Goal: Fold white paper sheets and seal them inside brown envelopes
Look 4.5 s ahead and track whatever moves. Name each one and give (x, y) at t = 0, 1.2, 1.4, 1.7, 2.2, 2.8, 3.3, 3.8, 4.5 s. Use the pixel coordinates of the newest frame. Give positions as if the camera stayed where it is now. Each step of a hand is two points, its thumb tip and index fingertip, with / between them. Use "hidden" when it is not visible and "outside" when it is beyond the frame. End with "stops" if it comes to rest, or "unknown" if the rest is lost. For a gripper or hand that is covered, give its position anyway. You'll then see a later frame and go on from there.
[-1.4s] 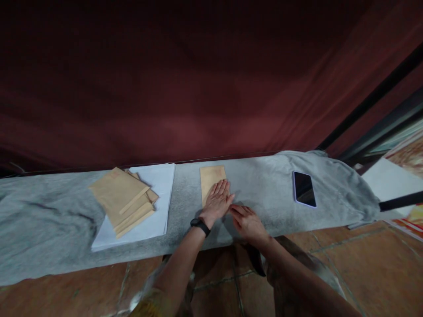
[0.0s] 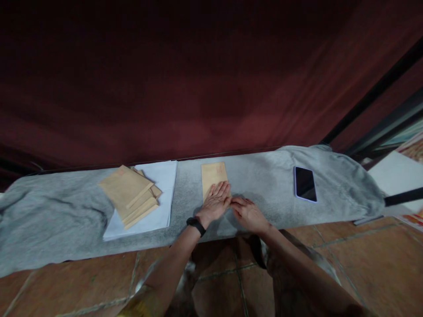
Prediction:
left hand: (230, 198)/(230, 186) (237, 223)/(233, 202) (241, 228)/(235, 207) (240, 228)/(236, 207) (239, 228)/(236, 208) (239, 229)/(235, 208) (237, 230)/(234, 211) (234, 231)/(231, 211) (228, 228)/(222, 205)
right hand: (234, 209)/(230, 210) (234, 202)/(229, 204) (230, 202)/(224, 196) (223, 193)/(219, 183) (219, 177)/(219, 167) (214, 187)/(210, 179) (218, 202)/(211, 194) (226, 210)/(219, 198) (227, 223)/(222, 205)

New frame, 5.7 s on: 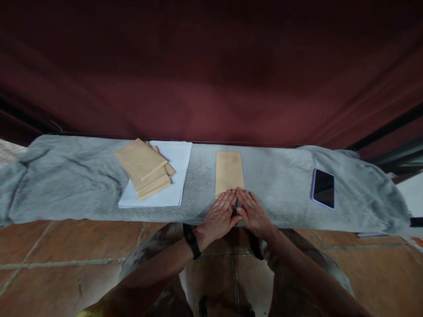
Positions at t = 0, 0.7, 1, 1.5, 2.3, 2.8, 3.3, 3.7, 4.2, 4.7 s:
brown envelope: (229, 174) (229, 174) (229, 174) (229, 172) (251, 168) (234, 174) (232, 178) stops
left hand: (242, 218)/(238, 194) (237, 215)/(230, 191) (232, 210)/(223, 188) (222, 197)/(220, 180) (237, 186)/(237, 183) (231, 192)/(227, 187) (220, 196)/(221, 186) (242, 215)/(245, 199) (243, 222)/(247, 203) (245, 225)/(247, 203)
right hand: (239, 210)/(237, 193) (237, 211)/(241, 192) (235, 211)/(242, 191) (233, 204)/(239, 188) (245, 185)/(239, 196) (231, 200)/(226, 212) (235, 194)/(229, 184) (233, 182)/(229, 172) (229, 167)/(228, 156) (223, 168)/(221, 159)

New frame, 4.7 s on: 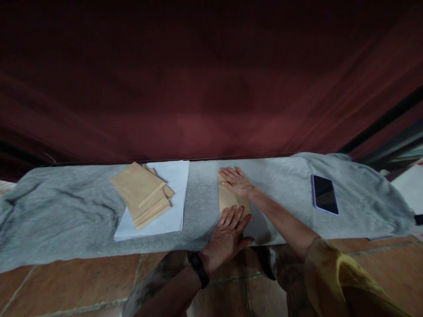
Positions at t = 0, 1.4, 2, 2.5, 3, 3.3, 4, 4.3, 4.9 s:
left hand: (252, 244)/(251, 218) (250, 247)/(251, 226) (244, 248)/(251, 233) (238, 216)/(239, 209) (238, 215)/(239, 198) (232, 216)/(235, 198) (227, 207)/(221, 191) (236, 202)/(235, 186) (227, 193)/(223, 180)
right hand: (223, 184)/(220, 174) (228, 206)/(222, 193) (235, 220)/(227, 207) (247, 217)/(232, 219) (242, 213)/(236, 198) (232, 223)/(235, 202) (239, 212)/(243, 195) (234, 198)/(234, 186) (234, 195)/(237, 183)

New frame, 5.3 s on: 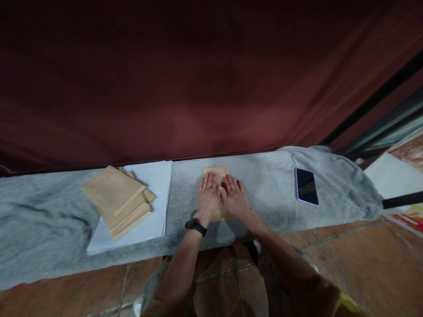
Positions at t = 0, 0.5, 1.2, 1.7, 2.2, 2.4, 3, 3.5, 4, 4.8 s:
brown envelope: (217, 192) (217, 192) (217, 192) (217, 192) (217, 192) (218, 192) (218, 190) (215, 182) (217, 175) (230, 185)
left hand: (216, 188)/(214, 176) (220, 183)/(220, 173) (230, 195)/(230, 183) (237, 221)/(238, 204) (242, 230)/(242, 209) (242, 230)/(241, 209) (238, 222)/(236, 207) (222, 205)/(225, 194) (214, 197)/(217, 185) (231, 204)/(229, 198)
right hand: (222, 191)/(222, 180) (226, 193)/(223, 184) (235, 187)/(231, 186) (235, 188)/(232, 189) (233, 188)/(232, 191) (234, 187)/(232, 190) (231, 190)/(229, 192) (228, 181)/(225, 184) (232, 185)/(218, 191) (248, 203)/(243, 201)

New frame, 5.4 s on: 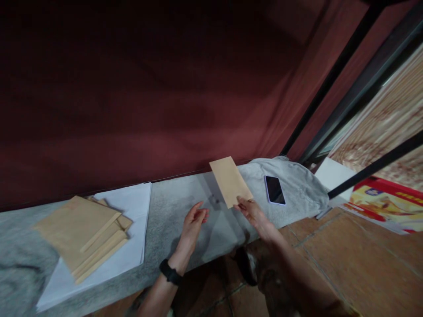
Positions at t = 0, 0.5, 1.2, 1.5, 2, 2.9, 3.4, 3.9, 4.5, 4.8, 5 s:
brown envelope: (231, 181) (250, 187) stops
white paper sheet: (108, 237) (108, 237) (108, 237) (108, 237) (108, 237) (108, 237) (110, 235) (111, 235) (168, 212) (194, 211) (196, 210)
left hand: (207, 210)/(204, 205) (188, 210)/(188, 207) (105, 234)/(106, 232) (97, 239)/(102, 238) (134, 229)/(112, 221) (120, 236)/(115, 227) (124, 238)/(118, 227) (122, 237)/(116, 227) (133, 228)/(127, 216) (180, 220)/(179, 207) (200, 224)/(197, 210)
right hand: (237, 199)/(238, 200) (256, 203)/(260, 205) (231, 211)/(229, 208) (207, 217)/(208, 218) (170, 223)/(171, 223) (146, 227)/(145, 225) (146, 228)/(141, 229) (144, 228)/(143, 231) (195, 207)/(194, 212) (218, 209)/(220, 214) (219, 209)/(220, 214)

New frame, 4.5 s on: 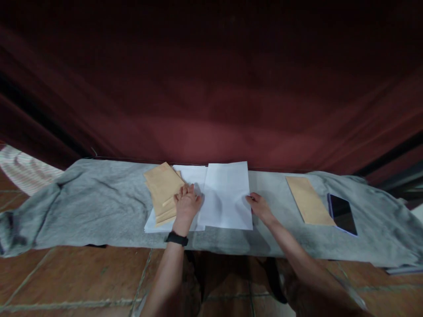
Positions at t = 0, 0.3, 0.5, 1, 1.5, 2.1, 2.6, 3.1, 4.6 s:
white paper sheet: (225, 195) (248, 201) stops
left hand: (197, 197)/(194, 187) (233, 205)/(232, 194) (250, 216)/(248, 202) (256, 219)/(252, 203) (244, 213)/(244, 199) (239, 209)/(232, 196) (230, 209)/(223, 195) (247, 216)/(250, 199) (230, 194)/(225, 183)
right hand: (247, 198)/(246, 203) (268, 208)/(271, 214) (269, 208)/(269, 214) (276, 206)/(272, 206) (247, 211)/(243, 198) (256, 213)/(261, 199) (267, 213)/(274, 199) (251, 214)/(250, 200) (267, 196)/(269, 187)

